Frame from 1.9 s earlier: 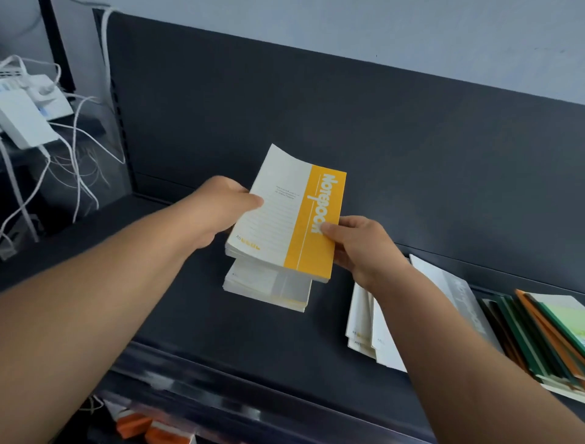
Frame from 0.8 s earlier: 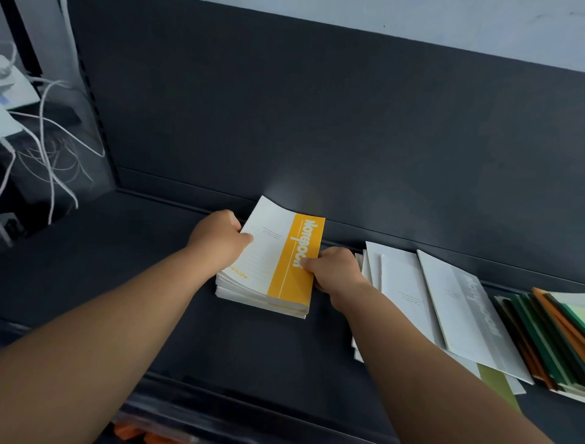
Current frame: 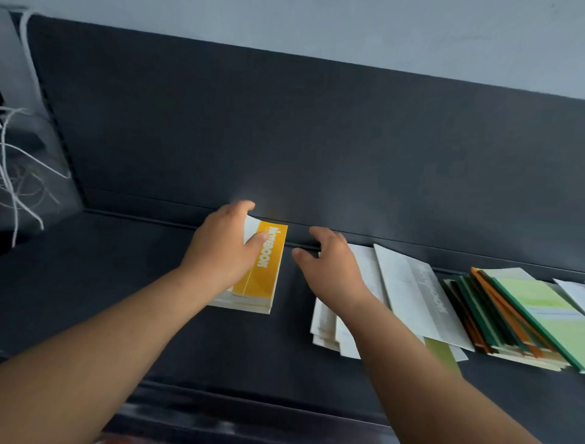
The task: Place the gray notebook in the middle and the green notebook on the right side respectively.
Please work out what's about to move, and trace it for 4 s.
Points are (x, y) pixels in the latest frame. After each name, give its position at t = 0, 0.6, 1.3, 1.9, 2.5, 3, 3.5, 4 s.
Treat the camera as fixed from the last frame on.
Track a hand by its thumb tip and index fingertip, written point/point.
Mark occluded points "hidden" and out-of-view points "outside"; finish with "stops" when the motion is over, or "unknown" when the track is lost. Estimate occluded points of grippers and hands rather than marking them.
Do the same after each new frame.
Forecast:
stack of gray-and-white notebooks: (393, 298) (378, 301) (388, 306) (395, 282) (423, 290) (432, 293) (426, 292) (431, 298)
large olive-green and white notebook: (437, 351) (419, 352) (400, 354) (387, 289) (424, 254) (434, 255) (452, 244) (482, 245)
left hand: (266, 227)/(252, 196) (360, 279)/(322, 261) (366, 286)/(326, 267) (366, 283)/(355, 270) (402, 267)/(380, 228) (401, 261)/(383, 229) (400, 269)/(386, 239) (408, 240)/(388, 194)
right hand: (296, 245)/(311, 224) (385, 299)/(395, 293) (410, 296)/(415, 281) (412, 292)/(430, 264) (441, 273)/(458, 242) (497, 242)/(482, 231) (515, 225)/(507, 232) (565, 218)/(554, 223)

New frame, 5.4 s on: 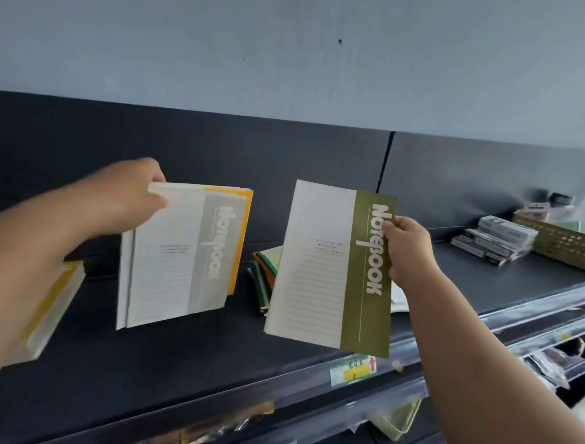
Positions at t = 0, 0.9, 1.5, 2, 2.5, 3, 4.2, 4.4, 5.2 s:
stack of gray-and-white notebooks: (181, 255) (323, 223) (282, 221) (155, 248) (153, 273) (163, 265) (70, 267) (25, 273) (1, 300)
large olive-green and white notebook: (333, 268) (385, 284) (394, 276) stops
left hand: (160, 195)/(162, 189) (306, 176)/(306, 174) (255, 169)/(258, 165) (115, 204)/(122, 191) (119, 271)/(124, 228) (126, 260)/(121, 230) (12, 255)/(26, 249) outside outside
right hand: (385, 223)/(376, 224) (408, 239)/(411, 236) (297, 202)/(300, 187) (176, 238)/(184, 223) (156, 263)/(177, 238) (179, 256)/(182, 234) (105, 262)/(109, 250) (61, 267)/(75, 255) (37, 285)/(59, 275)

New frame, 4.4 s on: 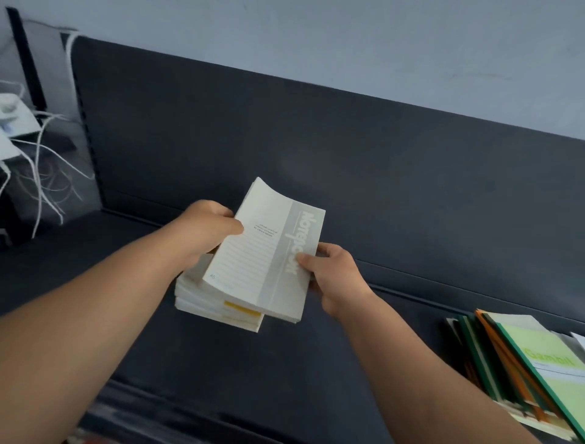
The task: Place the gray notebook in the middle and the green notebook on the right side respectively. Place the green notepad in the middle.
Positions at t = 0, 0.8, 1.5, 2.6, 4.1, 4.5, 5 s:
stack of gray-and-white notebooks: (269, 252) (238, 262) (240, 261) (246, 261) stops
stack of green Gambit notepads: (544, 371) (544, 371) (544, 371) (544, 371) (465, 340) (412, 333) (412, 336)
left hand: (241, 229)/(246, 228) (220, 234)/(221, 239) (231, 226)/(215, 215) (396, 293)/(391, 239) (472, 351)/(455, 307) (412, 348)/(407, 282) (416, 333)/(385, 253)
right hand: (295, 257)/(302, 246) (267, 261)/(278, 256) (256, 259)/(266, 258) (416, 317)/(437, 286) (488, 338)/(503, 288) (431, 351)/(434, 294) (414, 339)/(439, 279)

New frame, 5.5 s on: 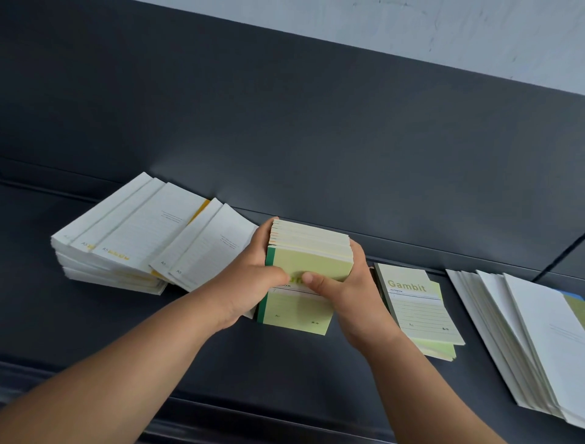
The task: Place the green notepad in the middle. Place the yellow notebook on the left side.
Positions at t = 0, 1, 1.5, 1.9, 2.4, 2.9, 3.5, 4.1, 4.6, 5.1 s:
stack of gray-and-white notebooks: (197, 245) (205, 252) (158, 214) (142, 225) (143, 224) (134, 222) stops
stack of green Gambit notepads: (303, 279) (283, 271) (257, 262) (250, 260) (247, 260) (290, 275) (294, 275) (309, 264) (307, 268) (304, 268)
left hand: (290, 278)/(287, 218) (186, 246)/(185, 199) (110, 209)/(124, 174) (88, 220)/(117, 200) (131, 215)/(141, 187) (267, 284)/(276, 228) (262, 291)/(283, 237) (294, 248)/(279, 239) (292, 249)/(270, 234) (266, 225)/(246, 187)
right hand: (300, 281)/(321, 242) (278, 274)/(296, 238) (249, 261)/(269, 228) (242, 259)/(264, 224) (240, 259)/(263, 223) (286, 279)/(302, 237) (303, 297)/(306, 242) (318, 249)/(331, 258) (323, 253)/(346, 251) (302, 221)/(322, 202)

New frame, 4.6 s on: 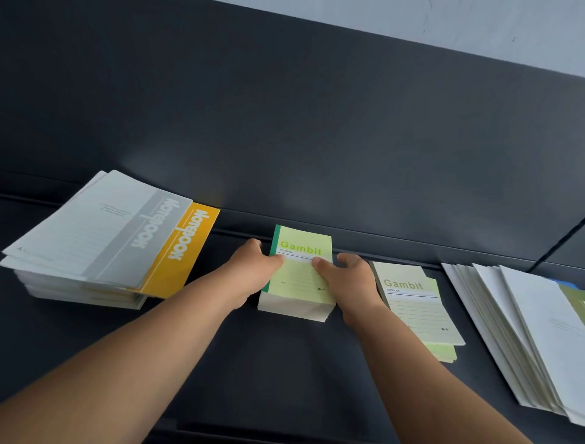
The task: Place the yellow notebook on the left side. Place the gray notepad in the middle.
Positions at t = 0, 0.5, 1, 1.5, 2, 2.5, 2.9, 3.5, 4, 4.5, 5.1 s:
stack of gray-and-white notebooks: (105, 231) (105, 231) (122, 234) (135, 235) (126, 234) (128, 230) (129, 229) (135, 229) (137, 230) (126, 224) (126, 224)
left hand: (283, 252)/(258, 235) (252, 230)/(229, 188) (97, 222)/(66, 196) (104, 213)/(86, 196) (95, 250)/(90, 191) (70, 290)/(73, 209) (72, 273)/(59, 200) (72, 277)/(62, 203) (85, 273)/(70, 185) (158, 250)/(157, 183) (401, 287)/(375, 236)
right hand: (315, 255)/(340, 249) (292, 224)/(312, 202) (156, 244)/(187, 228) (127, 234)/(162, 228) (83, 247)/(152, 228) (78, 295)/(144, 238) (84, 281)/(148, 226) (84, 284)/(146, 236) (91, 273)/(150, 225) (184, 246)/(210, 207) (408, 276)/(424, 253)

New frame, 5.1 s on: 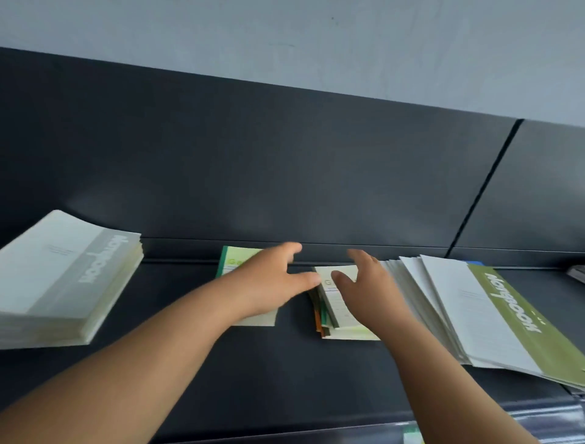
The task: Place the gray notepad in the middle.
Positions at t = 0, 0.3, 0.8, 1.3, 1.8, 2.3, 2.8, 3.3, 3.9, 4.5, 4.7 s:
stack of gray Gambit notepads: (346, 302) (343, 302) (336, 303) (354, 279) (355, 283) (356, 282) (352, 278) (333, 261) (248, 264) (251, 269) (252, 268)
left hand: (320, 276)/(302, 240) (351, 287)/(326, 278) (340, 302)/(335, 297) (352, 287)/(353, 261) (357, 268)/(339, 219) (346, 268)/(357, 227) (335, 282)/(331, 270) (316, 251)/(320, 253) (222, 257)/(229, 256) (220, 262)/(229, 264) (220, 261)/(226, 264)
right hand: (334, 270)/(347, 250) (362, 292)/(371, 290) (361, 306)/(362, 278) (386, 285)/(380, 255) (380, 273)/(396, 230) (377, 272)/(380, 237) (384, 290)/(373, 262) (362, 264)/(353, 251) (271, 261)/(269, 261) (269, 265)/(270, 267) (269, 263)/(268, 269)

